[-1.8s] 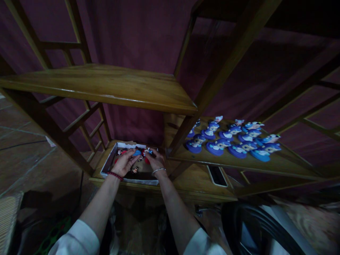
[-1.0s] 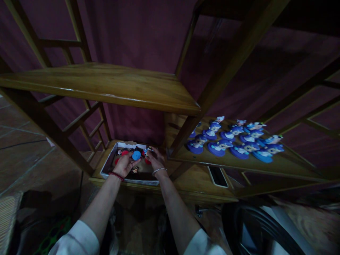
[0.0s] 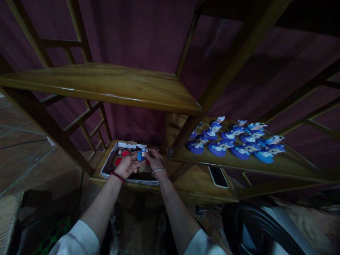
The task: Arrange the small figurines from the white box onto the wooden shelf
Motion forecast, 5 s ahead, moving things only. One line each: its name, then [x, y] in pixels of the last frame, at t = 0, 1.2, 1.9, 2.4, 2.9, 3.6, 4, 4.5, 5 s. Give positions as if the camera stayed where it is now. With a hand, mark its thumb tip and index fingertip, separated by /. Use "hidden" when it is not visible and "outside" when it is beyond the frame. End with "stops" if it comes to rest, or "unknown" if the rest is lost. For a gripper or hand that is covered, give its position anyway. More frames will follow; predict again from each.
right hand: [145, 153]/[147, 150] [145, 153]/[147, 150] [144, 155]/[144, 150] [143, 156]/[141, 151] [142, 156]/[140, 151] [141, 156]/[141, 152] [141, 156]/[140, 151] [141, 157]/[138, 152] [138, 162]/[140, 147]

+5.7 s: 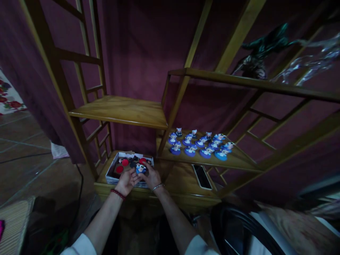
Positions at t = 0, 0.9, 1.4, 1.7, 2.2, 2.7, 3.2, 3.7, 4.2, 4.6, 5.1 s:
small black-and-white figurine with light blue base: [141, 169] [164, 186] [197, 196] [222, 196] [258, 182] [253, 165] [244, 159] [242, 159] stops
left hand: [136, 170]/[138, 168] [159, 190]/[159, 186] [194, 202]/[193, 197] [218, 202]/[222, 199] [262, 199]/[269, 189] [262, 189]/[269, 174] [253, 183]/[263, 169] [248, 179]/[254, 165] [245, 180]/[246, 165] [247, 180]/[249, 169] [236, 176]/[242, 169]
right hand: [140, 175]/[141, 162] [163, 196]/[162, 179] [199, 209]/[197, 186] [226, 208]/[220, 185] [260, 191]/[253, 171] [256, 172]/[253, 158] [246, 166]/[242, 153] [245, 166]/[239, 153] [244, 166]/[239, 152] [245, 165]/[239, 153] [249, 162]/[243, 151]

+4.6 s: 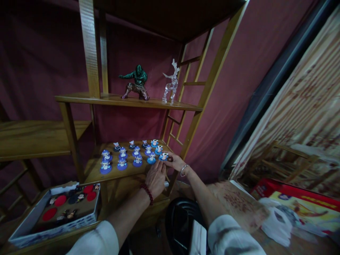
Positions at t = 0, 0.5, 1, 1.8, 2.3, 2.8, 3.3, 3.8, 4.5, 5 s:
right hand: [163, 162]/[161, 153] [167, 158]/[164, 150] [161, 151]/[161, 145] [159, 150]/[158, 146] [158, 150]/[157, 145] [158, 150]/[156, 144] [159, 151]/[157, 145] [165, 150]/[163, 146] [163, 159]/[162, 156] [162, 159]/[162, 157]

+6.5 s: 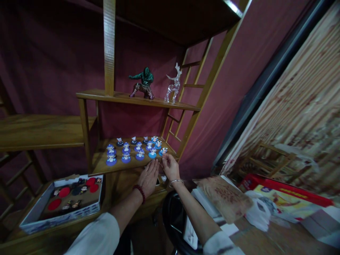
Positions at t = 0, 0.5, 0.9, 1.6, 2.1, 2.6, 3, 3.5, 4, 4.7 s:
left hand: [156, 177]/[159, 165] [146, 182]/[149, 167] [141, 183]/[145, 168] [149, 174]/[155, 165] [149, 177]/[155, 164] [149, 178]/[154, 166] [148, 178]/[154, 167] [150, 179]/[153, 170] stops
right hand: [164, 158]/[163, 156] [156, 159]/[154, 156] [157, 154]/[156, 151] [158, 145]/[155, 144] [158, 159]/[157, 152] [153, 157]/[155, 152] [153, 157]/[158, 147] [152, 156]/[158, 146] [152, 157]/[157, 147] [156, 161]/[158, 153]

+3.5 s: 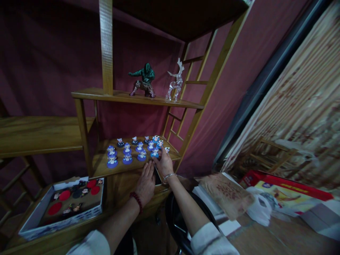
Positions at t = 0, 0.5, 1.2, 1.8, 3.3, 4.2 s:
left hand: [153, 181]/[155, 171] [152, 180]/[155, 174] [152, 180]/[155, 173] [147, 183]/[150, 171] [141, 179]/[142, 172] [139, 180]/[142, 169]
right hand: [154, 157]/[160, 146] [154, 157]/[159, 147] [159, 161]/[160, 154] [155, 166]/[149, 160] [149, 157]/[148, 151] [151, 163]/[149, 156]

